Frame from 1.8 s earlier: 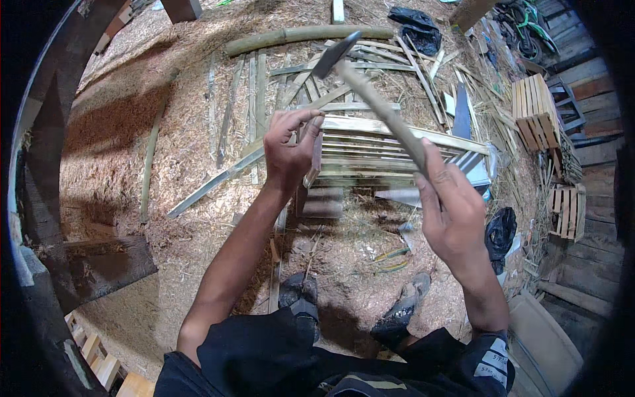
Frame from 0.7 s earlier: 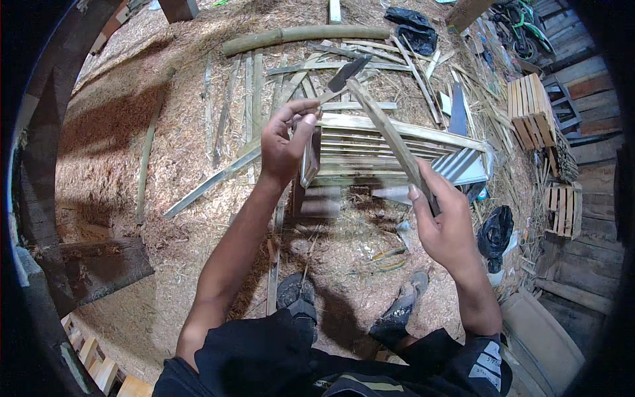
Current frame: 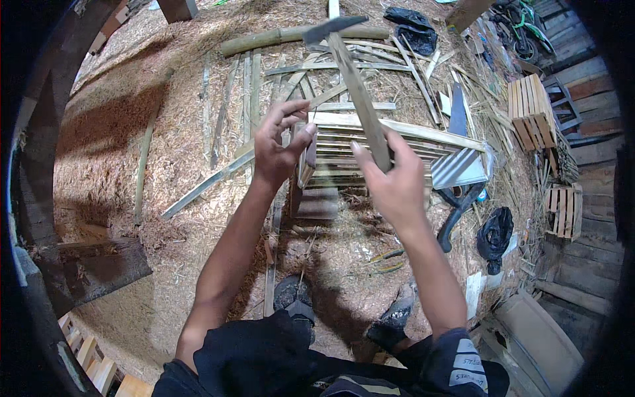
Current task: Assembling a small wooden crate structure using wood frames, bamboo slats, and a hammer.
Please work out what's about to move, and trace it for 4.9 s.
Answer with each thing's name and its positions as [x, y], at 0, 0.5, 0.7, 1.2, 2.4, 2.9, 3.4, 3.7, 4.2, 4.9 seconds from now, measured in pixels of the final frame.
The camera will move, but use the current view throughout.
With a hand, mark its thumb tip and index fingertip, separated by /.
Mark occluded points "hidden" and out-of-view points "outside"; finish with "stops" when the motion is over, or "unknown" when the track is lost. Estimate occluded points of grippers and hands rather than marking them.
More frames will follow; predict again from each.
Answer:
hammer with wooden handle: [357, 91] [330, 95] [330, 99] [327, 109] [360, 136] [364, 130] [364, 132] [362, 137] [355, 151] [409, 114]
left hand: [310, 127]/[307, 104] [313, 144]/[304, 119] [314, 152]/[301, 127] [314, 160]/[302, 132] [313, 116]/[312, 114] [313, 118]/[311, 114] [304, 120]/[315, 118] [301, 121]/[313, 112] [308, 130]/[309, 115] [309, 148]/[305, 130]
right hand: [360, 149]/[371, 135] [329, 147]/[342, 136] [329, 156]/[342, 145] [329, 163]/[341, 153] [400, 212]/[401, 164] [400, 212]/[401, 163] [396, 207]/[398, 166] [394, 211]/[397, 170] [382, 214]/[385, 177] [340, 141]/[354, 153]

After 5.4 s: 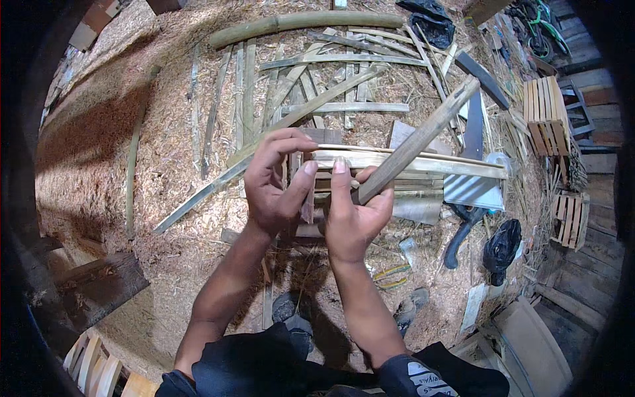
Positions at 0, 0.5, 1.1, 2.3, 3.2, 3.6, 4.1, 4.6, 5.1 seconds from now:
hammer with wooden handle: [427, 131] [418, 114] [361, 170] [370, 176] [377, 169] [378, 179] [381, 185] [387, 165] [394, 145]
wood and bamboo slat crate frame: [402, 178] [399, 179] [394, 174] [398, 175] [400, 176] [395, 176] [399, 182] [404, 207] [403, 204]
left hand: [310, 165]/[307, 145] [314, 147]/[311, 143] [319, 136]/[315, 135] [317, 135]/[315, 135] [314, 139]/[315, 134] [304, 150]/[301, 119] [304, 156]/[322, 142] [310, 206]/[321, 180] [306, 198]/[317, 177]
right hand: [341, 167]/[360, 177] [340, 151]/[356, 160] [389, 266]/[400, 224] [417, 264]/[425, 220] [414, 259]/[423, 218] [408, 265]/[415, 229] [411, 271]/[418, 236] [360, 243]/[375, 226] [355, 215]/[368, 209]

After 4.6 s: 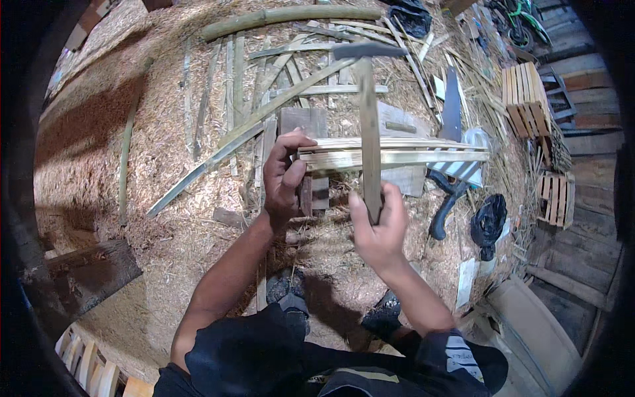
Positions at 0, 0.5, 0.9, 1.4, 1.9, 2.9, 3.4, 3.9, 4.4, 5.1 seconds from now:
hammer with wooden handle: [369, 127] [374, 108] [369, 105] [358, 141] [371, 104] [366, 125] [354, 126] [348, 131] [362, 116] [373, 104]
wood and bamboo slat crate frame: [387, 161] [386, 159] [381, 157] [375, 136] [370, 135] [363, 137] [376, 132] [369, 125] stops
left hand: [301, 162]/[309, 143] [298, 157]/[306, 141] [297, 153]/[308, 137] [292, 105]/[311, 107] [294, 99]/[311, 97] [296, 109]/[293, 91] [305, 104]/[300, 107] stops
right hand: [350, 199]/[362, 184] [343, 171]/[354, 168] [359, 179]/[354, 172] [395, 226]/[398, 180] [405, 207]/[402, 159] [397, 200]/[399, 160] [396, 205]/[394, 160] [410, 201]/[404, 156] [411, 201]/[406, 151] [420, 194]/[414, 150]

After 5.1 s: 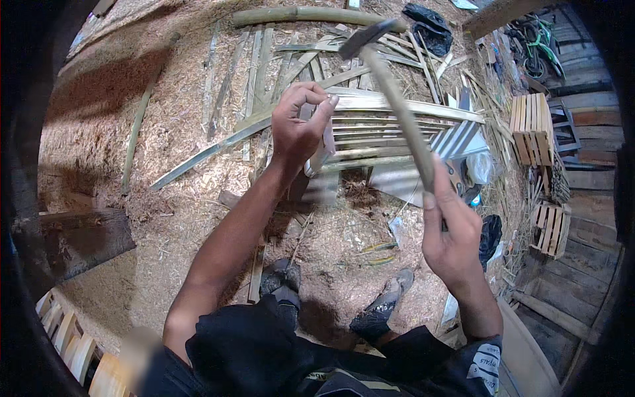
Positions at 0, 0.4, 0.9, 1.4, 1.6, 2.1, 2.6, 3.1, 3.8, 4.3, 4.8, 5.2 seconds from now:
hammer with wooden handle: [399, 107] [427, 101] [391, 107] [381, 136] [381, 139] [384, 140] [389, 128] [367, 37] [373, 146] [380, 136] [378, 139] [376, 147]
wood and bamboo slat crate frame: [387, 130] [394, 136] [388, 132] [399, 154] [399, 142] [394, 139] [387, 140] [411, 130] [394, 141] [398, 137] [403, 135] [405, 139]
left hand: [332, 103]/[324, 106] [347, 153]/[318, 95] [337, 129]/[324, 90] [335, 148]/[340, 129] [326, 124]/[338, 112] [320, 103]/[330, 100] [318, 104]/[328, 102] [319, 115]/[325, 92] [318, 126]/[300, 107] [327, 125]/[304, 88] [327, 127]/[306, 91] [329, 128]/[309, 86]
right hand: [432, 195]/[431, 153] [407, 161]/[408, 162] [415, 178]/[413, 160] [406, 209]/[402, 207] [414, 209]/[411, 202] [418, 200]/[414, 193] [428, 194]/[426, 184] [397, 109]/[385, 117] [397, 204]/[391, 178] [402, 201]/[398, 174] [402, 207]/[399, 182] [402, 202]/[397, 179]

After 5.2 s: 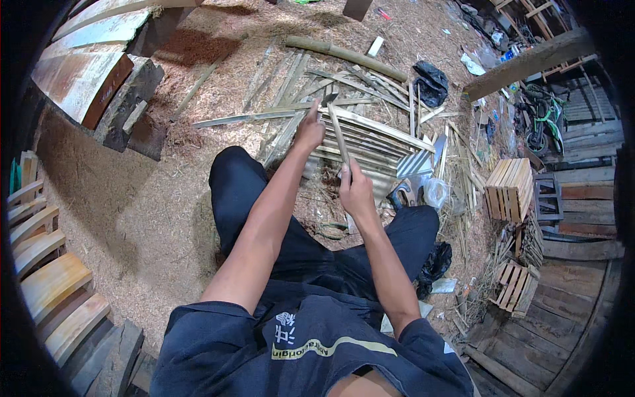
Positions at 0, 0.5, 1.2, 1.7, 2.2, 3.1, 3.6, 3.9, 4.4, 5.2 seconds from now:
hammer with wooden handle: [338, 133] [344, 124] [344, 121] [340, 129] [339, 128] [348, 123] [342, 126] [357, 115] [358, 115] [347, 127]
right hand: [346, 169]/[348, 158] [349, 163]/[354, 150] [349, 162]/[352, 148] [351, 164]/[355, 152] [351, 163]/[354, 151] [351, 165]/[355, 152] [350, 166]/[354, 151] [355, 162]/[357, 150] [358, 161]/[360, 150] [353, 165]/[357, 153]

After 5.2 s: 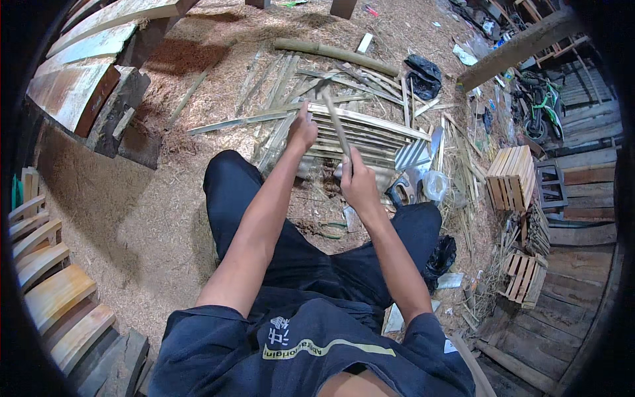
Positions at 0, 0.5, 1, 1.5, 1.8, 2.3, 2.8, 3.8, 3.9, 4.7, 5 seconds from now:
hammer with wooden handle: [336, 122] [333, 124] [341, 120] [346, 125] [348, 133] [327, 134] [329, 115] [336, 107] [337, 104] [329, 126] [326, 135]
right hand: [345, 160]/[348, 148] [342, 166]/[345, 151] [346, 160]/[348, 150] [345, 162]/[341, 155] [349, 164]/[341, 168] [333, 167]/[329, 162] [344, 158]/[347, 143] [350, 153]/[351, 141] [349, 154]/[351, 143] [339, 172]/[345, 154] [339, 173]/[344, 157]

